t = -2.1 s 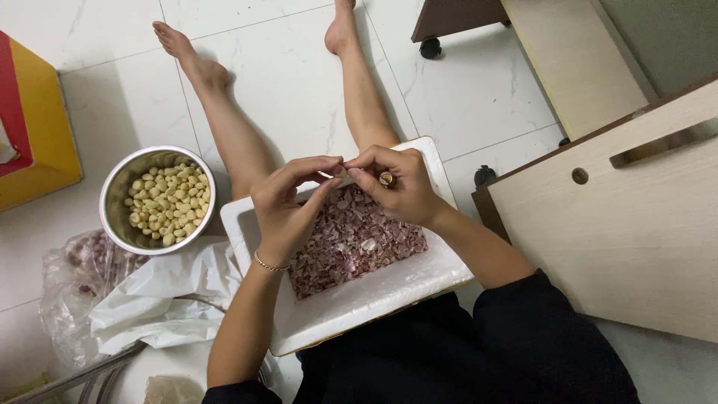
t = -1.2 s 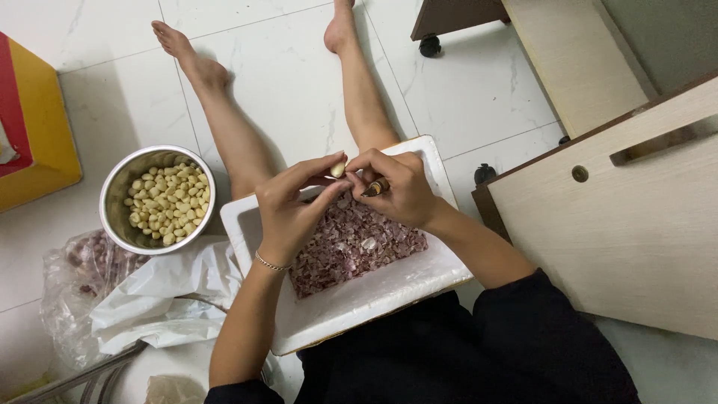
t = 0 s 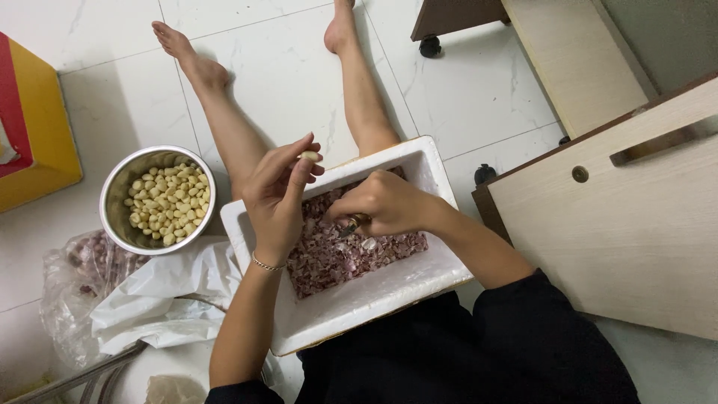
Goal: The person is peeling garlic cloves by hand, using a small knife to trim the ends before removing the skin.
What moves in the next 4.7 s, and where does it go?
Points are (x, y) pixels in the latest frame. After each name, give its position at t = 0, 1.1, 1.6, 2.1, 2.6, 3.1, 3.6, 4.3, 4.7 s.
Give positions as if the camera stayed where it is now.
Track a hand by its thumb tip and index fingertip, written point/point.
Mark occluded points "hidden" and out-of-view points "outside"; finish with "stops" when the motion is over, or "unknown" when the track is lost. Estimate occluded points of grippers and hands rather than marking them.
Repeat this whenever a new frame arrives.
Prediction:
garlic clove: (310, 157) (342, 167) (342, 167) (342, 172) (342, 177) (343, 172) (342, 173) stops
small wooden-handled knife: (355, 222) (384, 166) (384, 161) (381, 161) (379, 165) (383, 162) (382, 162) (371, 174) (372, 173)
left hand: (306, 157)/(308, 136) (338, 172)/(340, 164) (335, 172)/(330, 162) (331, 171)/(332, 170) (329, 172)/(325, 171) (331, 173)/(326, 169) (329, 174)/(330, 175) (328, 182)/(317, 182) (330, 181)/(310, 180)
right hand: (345, 217)/(330, 224) (343, 166)/(335, 151) (340, 172)/(337, 155) (339, 178)/(337, 156) (339, 186)/(340, 164) (339, 179)/(341, 158) (339, 180)/(339, 160) (335, 192)/(334, 169) (335, 183)/(327, 164)

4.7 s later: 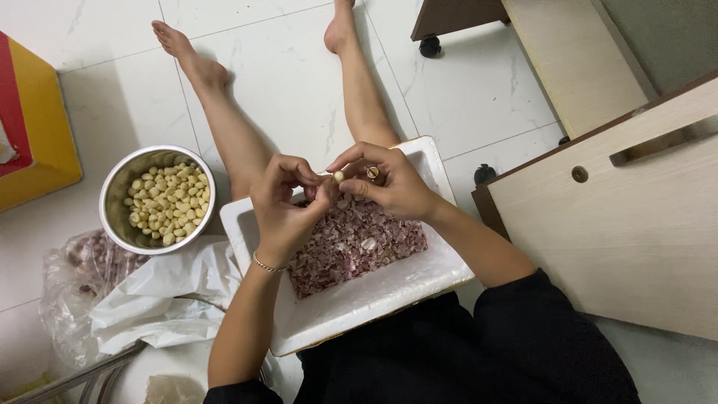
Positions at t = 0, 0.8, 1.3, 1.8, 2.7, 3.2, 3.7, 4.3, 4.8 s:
garlic clove: (339, 176) (374, 146) (371, 152) (349, 174) (328, 164) (333, 170) (342, 178) stops
small wooden-handled knife: (372, 173) (413, 149) (411, 149) (396, 174) (356, 172) (368, 171) (386, 173) (390, 178) (391, 179)
left hand: (330, 181)/(311, 180) (349, 211)/(364, 213) (354, 206)/(365, 201) (346, 181)/(332, 169) (325, 167)/(326, 149) (333, 177)/(327, 163) (340, 181)/(336, 189) (339, 182)/(340, 189) (342, 183)/(343, 165)
right hand: (336, 183)/(327, 164) (378, 150)/(362, 133) (373, 153)/(366, 140) (349, 181)/(353, 162) (358, 177)/(354, 145) (346, 189)/(342, 153) (342, 184)/(342, 170) stops

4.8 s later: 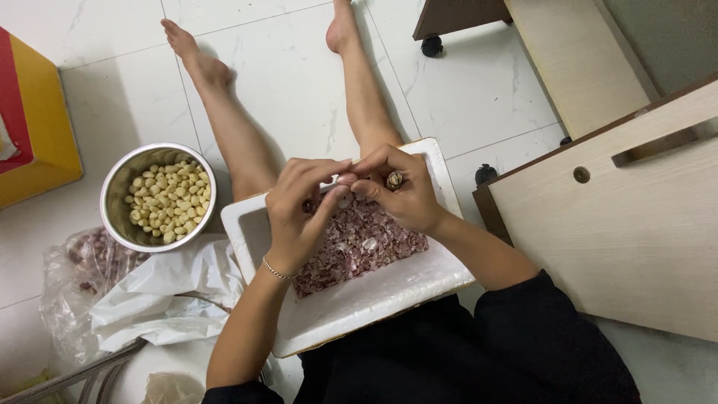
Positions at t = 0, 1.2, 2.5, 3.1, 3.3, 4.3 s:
garlic clove: (347, 180) (327, 171) (325, 174) (328, 177) (330, 179) (332, 171)
small wooden-handled knife: (394, 180) (354, 179) (349, 183) (351, 182) stops
left hand: (344, 183)/(346, 165) (319, 169)/(327, 154) (320, 172)/(328, 162) (321, 173)/(330, 164) (323, 175)/(333, 165) (329, 177)/(338, 149)
right hand: (343, 184)/(347, 172) (357, 183)/(347, 164) (350, 181)/(330, 177) (354, 176)/(337, 171) (356, 173)/(338, 167) (358, 181)/(341, 178)

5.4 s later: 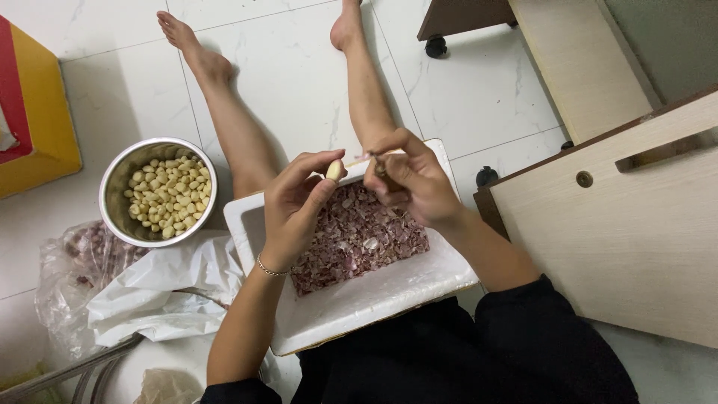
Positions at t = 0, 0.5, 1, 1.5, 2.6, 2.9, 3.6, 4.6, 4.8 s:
small wooden-handled knife: (379, 167) (358, 185) (358, 187) (360, 186) (357, 190) (359, 191) (368, 176) (356, 191) (357, 194)
left hand: (332, 176)/(339, 150) (341, 187)/(329, 159) (337, 184)/(335, 163) (344, 192)/(339, 172) (345, 190)/(334, 167) (346, 191)/(335, 172) (351, 187)/(343, 160) (346, 193)/(332, 164) (345, 192)/(330, 166)
right hand: (390, 154)/(371, 149) (361, 189)/(347, 174) (361, 190)/(345, 178) (357, 185)/(338, 175) (352, 186)/(332, 173) (358, 189)/(334, 179) (374, 173)/(354, 166) (357, 195)/(335, 178) (357, 198)/(337, 179)

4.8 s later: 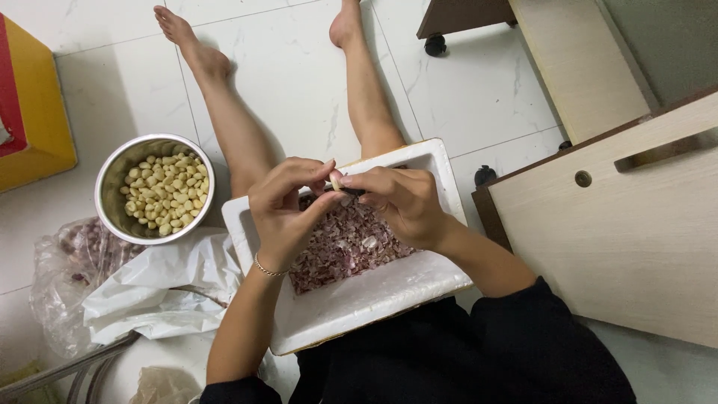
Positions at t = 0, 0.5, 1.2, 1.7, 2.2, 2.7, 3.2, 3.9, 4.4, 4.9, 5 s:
garlic clove: (337, 181) (337, 174) (343, 181) (348, 187) (317, 170) (337, 191) (333, 187) (328, 183) (330, 162) stops
small wooden-handled knife: (357, 192) (361, 195) hidden hidden hidden hidden (347, 211) (351, 177) (372, 160) (362, 173) (362, 173)
left hand: (344, 190)/(329, 164) (345, 184)/(332, 158) (350, 188)/(343, 161) (352, 197)/(347, 174) (329, 180)/(314, 152) (350, 203)/(333, 182) (343, 197)/(326, 175) (334, 194)/(328, 168) (335, 171)/(322, 145) (338, 175)/(328, 146) (338, 175)/(329, 147)
right hand: (356, 197)/(337, 178) (354, 190)/(337, 175) (365, 191)/(345, 176) (375, 185)/(353, 171) (337, 235)/(327, 211) (355, 224)/(361, 220) (349, 218)/(356, 213) (347, 191)/(337, 173) (367, 168)/(361, 139) (363, 181)/(351, 154) (365, 181)/(354, 156)

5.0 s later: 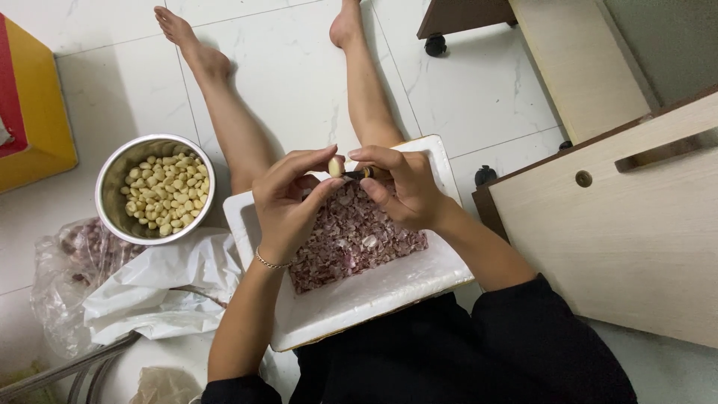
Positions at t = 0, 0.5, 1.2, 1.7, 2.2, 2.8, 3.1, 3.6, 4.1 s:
garlic clove: (335, 166) (335, 169) (336, 168) (341, 170) (341, 169) (326, 160) (316, 153) (319, 151) (333, 156)
small wooden-handled knife: (363, 173) (361, 176) (365, 174) (372, 167) (374, 164) (358, 211) (351, 232) (357, 204) (362, 170)
left hand: (340, 175)/(330, 147) (341, 180)/(328, 151) (341, 177)/(331, 149) (343, 180)/(337, 150) (339, 176)/(340, 149) (323, 167)/(327, 141) (309, 160)/(316, 134) (315, 158)/(319, 132) (329, 162)/(330, 141)
right hand: (366, 181)/(355, 156) (364, 183)/(347, 166) (367, 179)/(346, 167) (372, 171)/(352, 159) (377, 169)/(362, 156) (366, 209)/(345, 209) (349, 248)/(336, 233) (353, 215)/(342, 205) (356, 181)/(347, 151)

